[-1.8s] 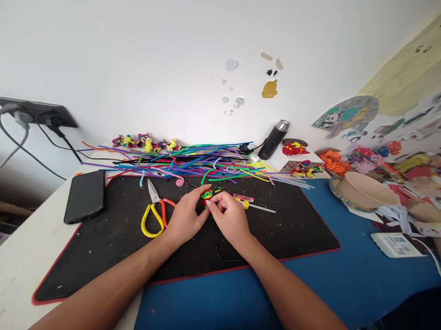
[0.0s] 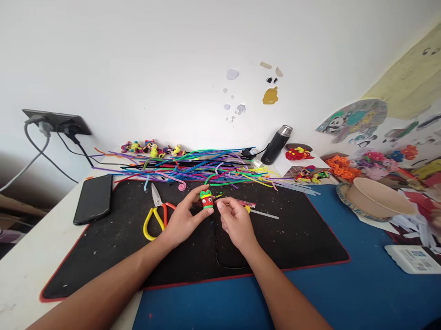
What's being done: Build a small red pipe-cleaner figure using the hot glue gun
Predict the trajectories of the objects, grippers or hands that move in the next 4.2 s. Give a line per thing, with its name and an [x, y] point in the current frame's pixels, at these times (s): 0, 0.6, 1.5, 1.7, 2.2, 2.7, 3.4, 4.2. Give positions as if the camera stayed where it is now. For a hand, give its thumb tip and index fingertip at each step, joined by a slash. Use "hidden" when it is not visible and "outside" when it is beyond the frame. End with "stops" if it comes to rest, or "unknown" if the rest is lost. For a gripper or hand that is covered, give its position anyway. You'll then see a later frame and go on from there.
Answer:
small googly eye: [210, 201] hidden hidden hidden hidden hidden [218, 212] hidden
right hand: [217, 201]/[215, 208] [214, 206]/[211, 212] [215, 205]/[214, 214] [214, 206]/[213, 213] [214, 207]/[212, 214] [214, 207]/[212, 215] [223, 211]/[220, 213] [220, 214]/[219, 216]

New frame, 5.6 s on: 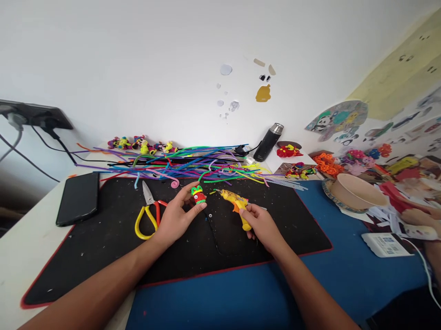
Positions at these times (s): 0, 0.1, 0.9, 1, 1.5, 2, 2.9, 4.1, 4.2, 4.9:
yellow hot glue gun: [238, 204] [242, 202] [236, 196] [238, 196] [237, 204] stops
right hand: [238, 209]/[244, 217] [242, 206]/[247, 216] [231, 201]/[222, 205] [235, 200]/[224, 207] [232, 209]/[227, 224] [229, 210]/[229, 231] [229, 210]/[234, 236] stops

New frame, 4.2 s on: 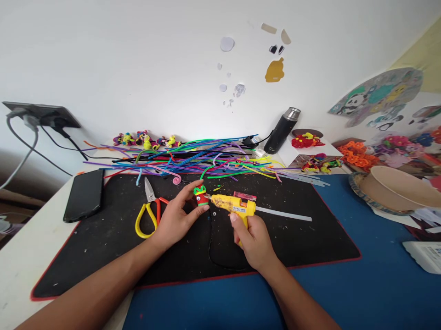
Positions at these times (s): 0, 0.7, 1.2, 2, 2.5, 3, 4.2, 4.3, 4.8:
right hand: [231, 212]/[239, 242] [232, 212]/[240, 241] [231, 214]/[239, 241] [231, 213]/[239, 242] [232, 214]/[239, 241] [231, 213]/[239, 241] [241, 202]/[235, 215] [240, 203]/[236, 216] [244, 218]/[245, 222]

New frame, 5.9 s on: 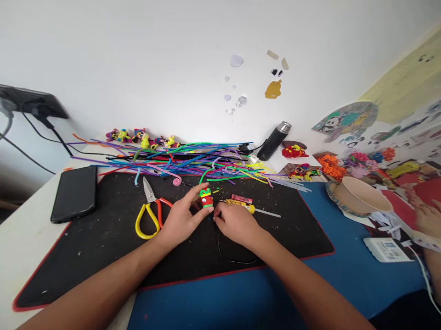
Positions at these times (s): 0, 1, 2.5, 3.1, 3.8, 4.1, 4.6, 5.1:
right hand: [217, 217]/[216, 215] [211, 201]/[214, 206] [213, 201]/[217, 208] [214, 201]/[218, 208] [214, 202]/[218, 209] [214, 202]/[218, 209] [217, 201]/[219, 208] [228, 180]/[228, 187]

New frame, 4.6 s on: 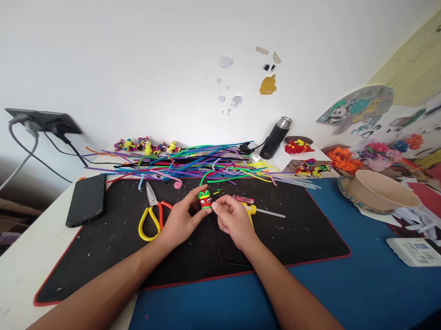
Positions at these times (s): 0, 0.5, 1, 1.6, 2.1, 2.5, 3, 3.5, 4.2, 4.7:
red and green pipe-cleaner figure: [205, 200] [203, 197] [204, 198] [204, 198] [204, 198] [204, 199] [204, 200] [196, 201] stops
small googly eye: [209, 201] [205, 197] [206, 198] [206, 198] [206, 198] [206, 199] [207, 201] [198, 202] stops
left hand: [209, 208]/[207, 186] [208, 204]/[205, 183] [207, 205]/[204, 183] [207, 205]/[204, 183] [207, 205]/[203, 183] [209, 206]/[205, 184] [208, 207]/[205, 186] [198, 207]/[198, 191] stops
right hand: [212, 202]/[217, 209] [222, 180]/[225, 187] [223, 192]/[224, 198] [223, 193]/[225, 197] [224, 193]/[225, 197] [224, 193]/[225, 196] [226, 191]/[226, 195] [224, 193]/[225, 197] [221, 194]/[224, 199] [220, 195]/[222, 200]

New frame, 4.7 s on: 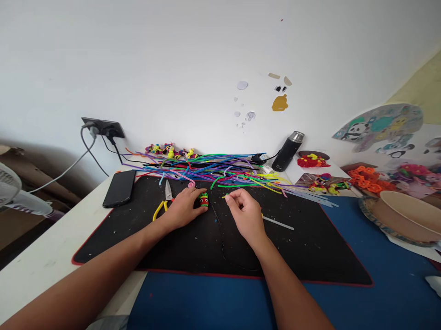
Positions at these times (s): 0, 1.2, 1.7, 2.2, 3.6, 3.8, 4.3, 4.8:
pink coiled pipe cleaner: [192, 185] [192, 185] [192, 185] [192, 185] [204, 171] [209, 176] [218, 201] [223, 202]
left hand: [206, 207]/[208, 190] [207, 204]/[205, 186] [175, 165]/[173, 168] [185, 174]/[188, 174] [210, 170]/[203, 173] [215, 176]/[206, 179] [214, 186]/[212, 180] [222, 203]/[217, 212]
right hand: [227, 195]/[229, 201] [249, 182]/[251, 189] unknown

